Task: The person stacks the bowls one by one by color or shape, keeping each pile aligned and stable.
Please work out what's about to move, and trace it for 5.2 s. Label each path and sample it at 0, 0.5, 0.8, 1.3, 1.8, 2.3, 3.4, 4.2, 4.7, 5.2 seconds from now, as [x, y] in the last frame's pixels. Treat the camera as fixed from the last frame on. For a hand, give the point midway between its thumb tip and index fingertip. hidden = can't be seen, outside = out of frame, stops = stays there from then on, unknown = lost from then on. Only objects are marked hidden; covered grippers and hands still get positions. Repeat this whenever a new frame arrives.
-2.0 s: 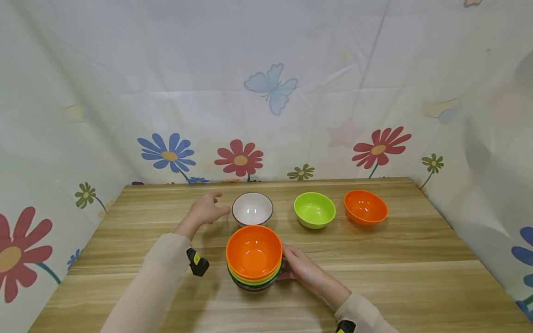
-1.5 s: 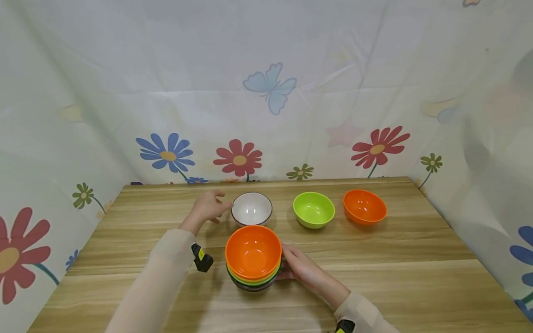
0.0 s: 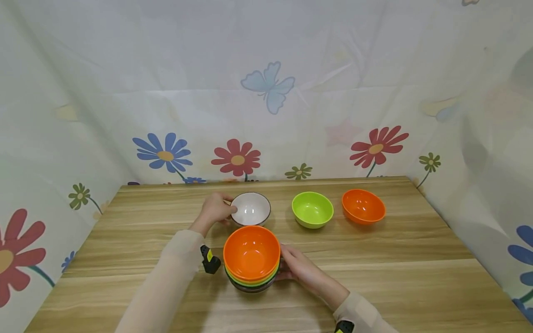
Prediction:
white bowl with dark rim: [250, 210] [250, 210] [250, 210] [250, 210] [248, 211] [243, 210] [228, 205] [227, 206] [233, 208] [241, 220]
left hand: [241, 204] [241, 206] [241, 206] [241, 205] [238, 205] [231, 203] [220, 192] [219, 191] [225, 191] [234, 199]

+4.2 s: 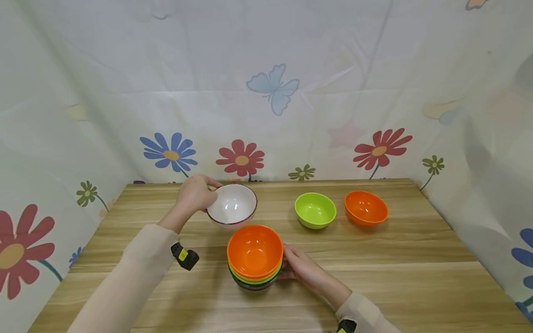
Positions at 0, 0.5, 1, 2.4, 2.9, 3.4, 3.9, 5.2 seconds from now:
white bowl with dark rim: [232, 205] [237, 207] [245, 219] [255, 245] stops
left hand: [223, 190] [229, 190] [239, 198] [250, 222] [249, 222] [250, 222] [250, 223] [236, 216]

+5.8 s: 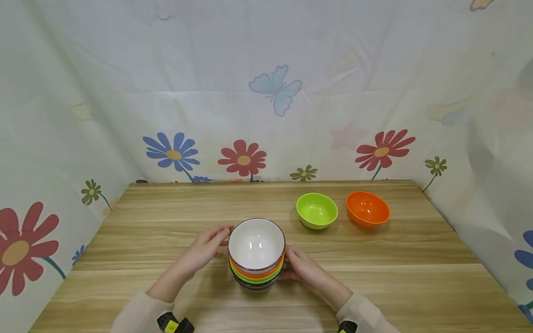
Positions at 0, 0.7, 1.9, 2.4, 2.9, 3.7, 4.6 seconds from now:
left hand: [238, 226] [238, 232] [242, 238] stops

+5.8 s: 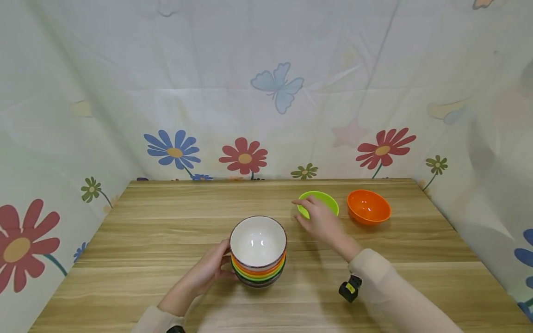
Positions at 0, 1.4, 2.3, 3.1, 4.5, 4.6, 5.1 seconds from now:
right hand: [297, 208] [323, 196] [331, 198] [335, 202] stops

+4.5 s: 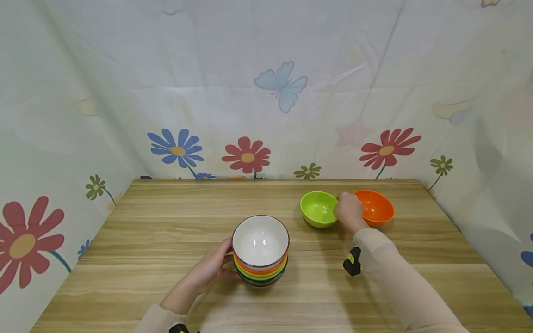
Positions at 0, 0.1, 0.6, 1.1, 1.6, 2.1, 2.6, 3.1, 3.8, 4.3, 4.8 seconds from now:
lime green plastic bowl: [320, 209] [320, 209] [320, 209] [318, 208] [316, 208] [315, 207] [311, 205] [309, 202] [302, 200] [289, 205] [276, 212]
right hand: [341, 203] [341, 203] [340, 202] [339, 200] [335, 195] [332, 191] [327, 188] [324, 183] [317, 178] [305, 183] [292, 188]

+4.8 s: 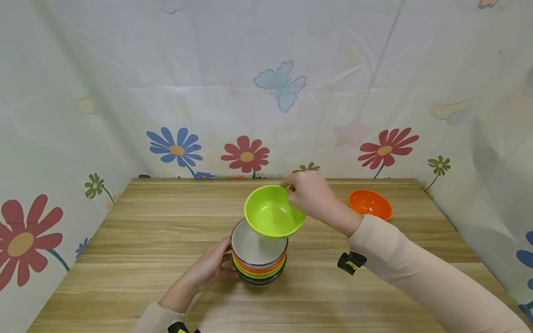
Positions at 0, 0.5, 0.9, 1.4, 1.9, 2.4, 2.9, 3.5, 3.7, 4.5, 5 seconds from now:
lime green plastic bowl: [274, 211] [265, 224] [261, 232] [260, 234] stops
right hand: [290, 187] [280, 198] [276, 204] [275, 207] [273, 209] [272, 209] [272, 210] [268, 210] [268, 209] [281, 207] [295, 219]

